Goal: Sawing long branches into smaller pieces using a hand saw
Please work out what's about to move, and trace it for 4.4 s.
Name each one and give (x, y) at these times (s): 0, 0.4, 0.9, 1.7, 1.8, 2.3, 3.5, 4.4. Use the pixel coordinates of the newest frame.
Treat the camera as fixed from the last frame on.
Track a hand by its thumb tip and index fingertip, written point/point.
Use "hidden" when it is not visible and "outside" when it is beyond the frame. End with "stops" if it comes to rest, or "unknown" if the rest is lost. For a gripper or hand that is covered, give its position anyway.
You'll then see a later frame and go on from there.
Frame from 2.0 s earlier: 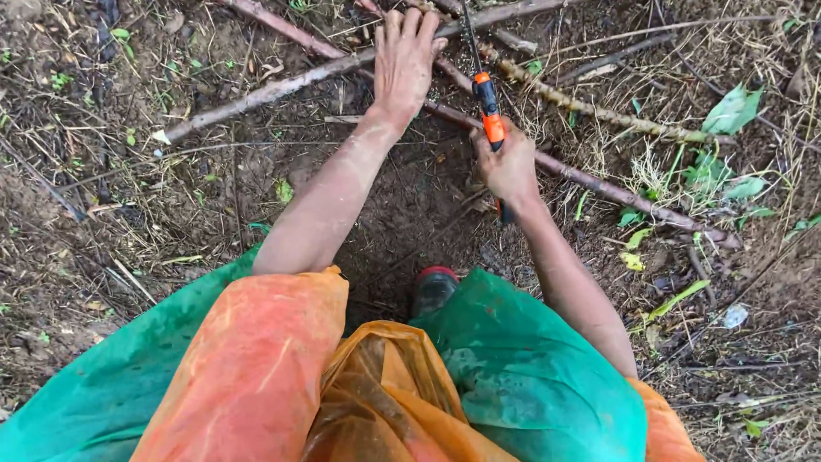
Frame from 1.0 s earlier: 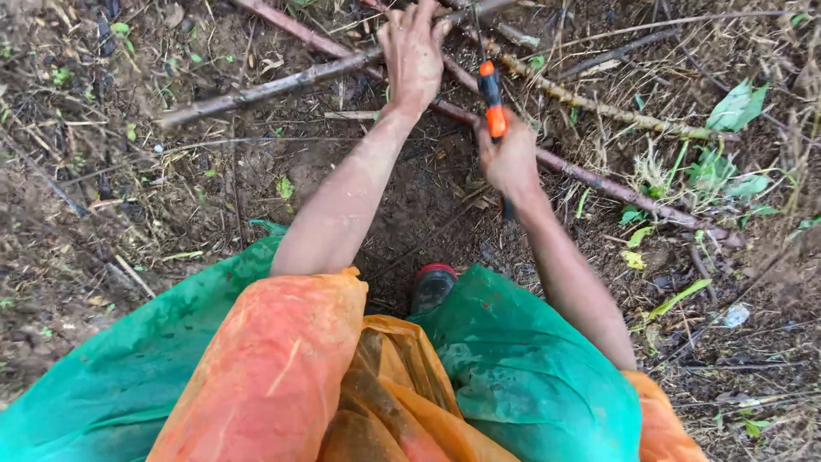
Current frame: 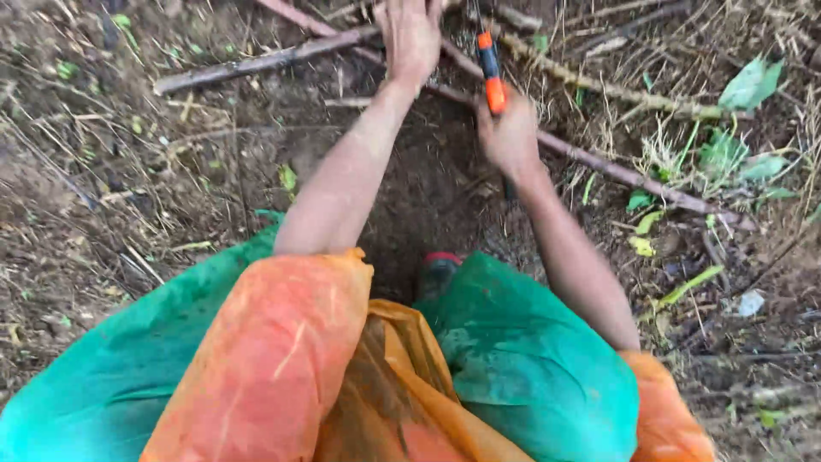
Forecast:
orange and black hand saw: (488, 54) (491, 98) (491, 53) (582, 116) (610, 135) (602, 153) stops
long grey-brown branch: (366, 35) (367, 38) (311, 62) (312, 50) (325, 45) (411, 24) outside (381, 3)
short reddish-brown branch piece: hidden hidden outside outside outside outside (593, 33) (480, 43)
left hand: outside outside (449, 14)/outside (353, 52)/(343, 30) (368, 38)/(364, 22) (401, 24)/outside (371, 2)/outside (413, 34)/outside
right hand: (482, 107)/(488, 123) (484, 138)/(488, 151) (489, 116)/(502, 137) (542, 167)/(550, 163) (556, 175)/(571, 176) (569, 47)/(572, 40) (642, 30)/(633, 20) (539, 36)/(554, 28)

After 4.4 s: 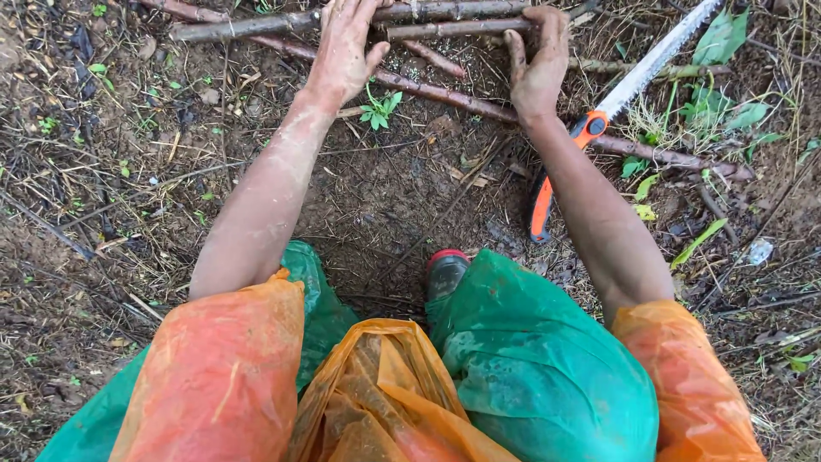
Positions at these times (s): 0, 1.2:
right hand: (511, 23)/(523, 14) (516, 40)/(547, 16)

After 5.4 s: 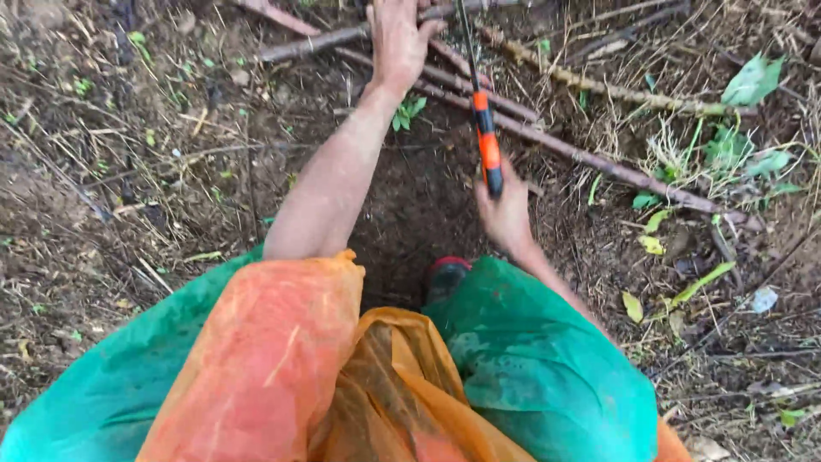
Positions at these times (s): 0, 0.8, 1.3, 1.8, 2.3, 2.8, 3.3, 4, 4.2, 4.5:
orange and black hand saw: (480, 101) (483, 123) (482, 94) (485, 86) (400, 19) (424, 55) (411, 33) (403, 0) outside (427, 56)
long grey-brown branch: (398, 21) (408, 30) (415, 20) (443, 25) outside outside outside outside outside outside
left hand: (451, 18)/outside (446, 24)/outside (447, 23)/outside (456, 29)/outside outside outside unknown
right hand: (481, 179)/(482, 179) (485, 187)/(487, 177) (483, 180)/(482, 167) (479, 161)/(483, 160) (421, 107)/(422, 99) (440, 140)/(443, 132) (442, 130)/(448, 130) (435, 98)/(434, 91) (433, 85)/(426, 77) (447, 124)/(449, 122)

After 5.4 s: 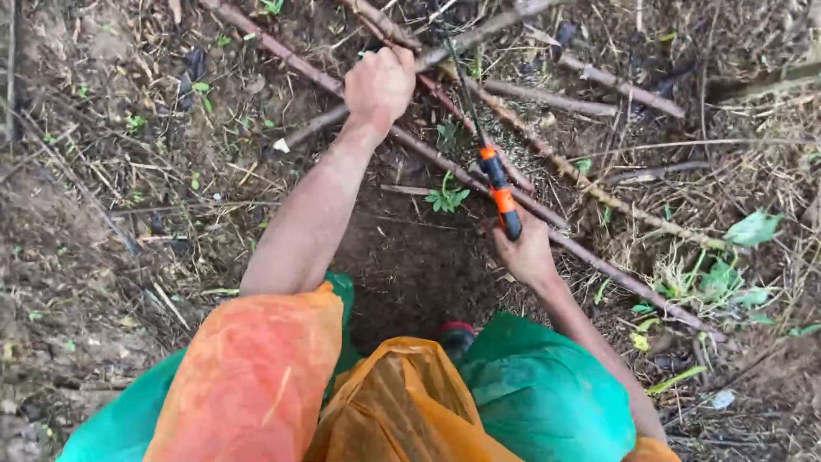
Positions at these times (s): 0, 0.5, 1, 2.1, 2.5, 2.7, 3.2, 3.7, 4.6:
orange and black hand saw: (488, 153) (486, 171) (485, 145) (486, 166) (488, 153) (480, 139) (485, 142) (466, 123) (484, 139)
long grey-brown branch: (421, 62) (369, 80) (317, 98) (387, 87) (399, 74) (414, 70) (424, 74) (425, 86) (437, 84)
right hand: (497, 232)/(499, 233) (497, 222)/(493, 209) (496, 232)/(496, 224) (495, 237)/(489, 232) (502, 230)/(501, 230) (490, 219)/(491, 218) (487, 213)/(485, 208) (480, 201)/(486, 201) (491, 209)/(491, 204)

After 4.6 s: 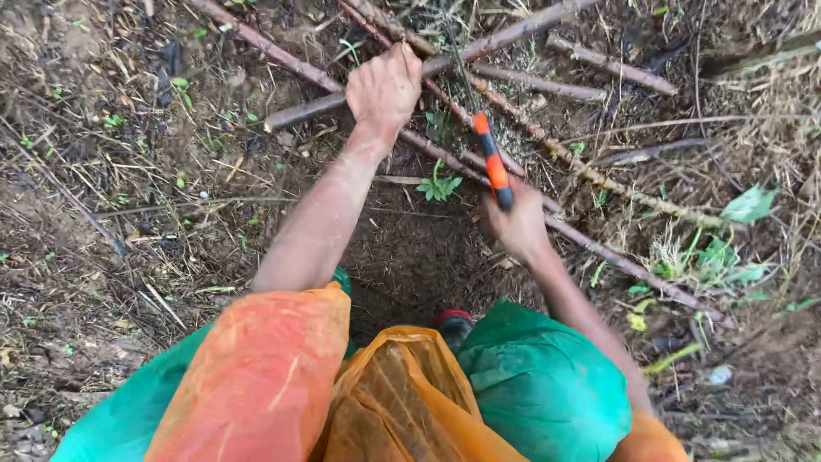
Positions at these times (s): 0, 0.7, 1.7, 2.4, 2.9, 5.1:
orange and black hand saw: (480, 123) (485, 129) (565, 203) (506, 200) (545, 208) (594, 218)
long grey-brown branch: (430, 67) (362, 93) (439, 107) (515, 116) (528, 97) (528, 97)
short grey-brown branch piece: hidden (516, 58) (516, 58) (516, 58) (483, 45) hidden
left hand: (406, 42)/(403, 72) (411, 47)/(408, 83) (444, 122)/(437, 99) (451, 134)/(443, 95) (474, 56)/(471, 34) unknown
right hand: (488, 195)/(488, 190) (491, 217)/(497, 221) (529, 269)/(537, 261) (489, 266)/(493, 262) (506, 266)/(508, 262) (531, 260)/(530, 266)

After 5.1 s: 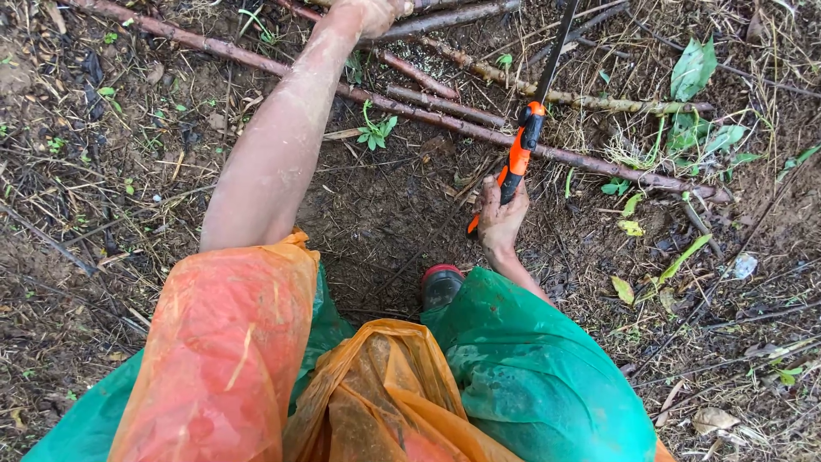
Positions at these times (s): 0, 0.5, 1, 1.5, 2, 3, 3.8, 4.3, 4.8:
orange and black hand saw: (535, 110) (531, 111) (431, 131) (383, 94) (384, 91) (395, 83) (417, 113) (390, 64) (378, 60)
long grey-brown branch: (443, 21) (443, 21) (424, 22) (318, 15) outside outside outside outside outside
right hand: (489, 176)/(490, 183) (486, 177)/(487, 184) (440, 203)/(440, 202) (406, 167)/(411, 168) (405, 162)/(409, 164) (417, 143)/(422, 147) (441, 179)/(443, 176) (416, 139)/(423, 140) (414, 140)/(424, 139)

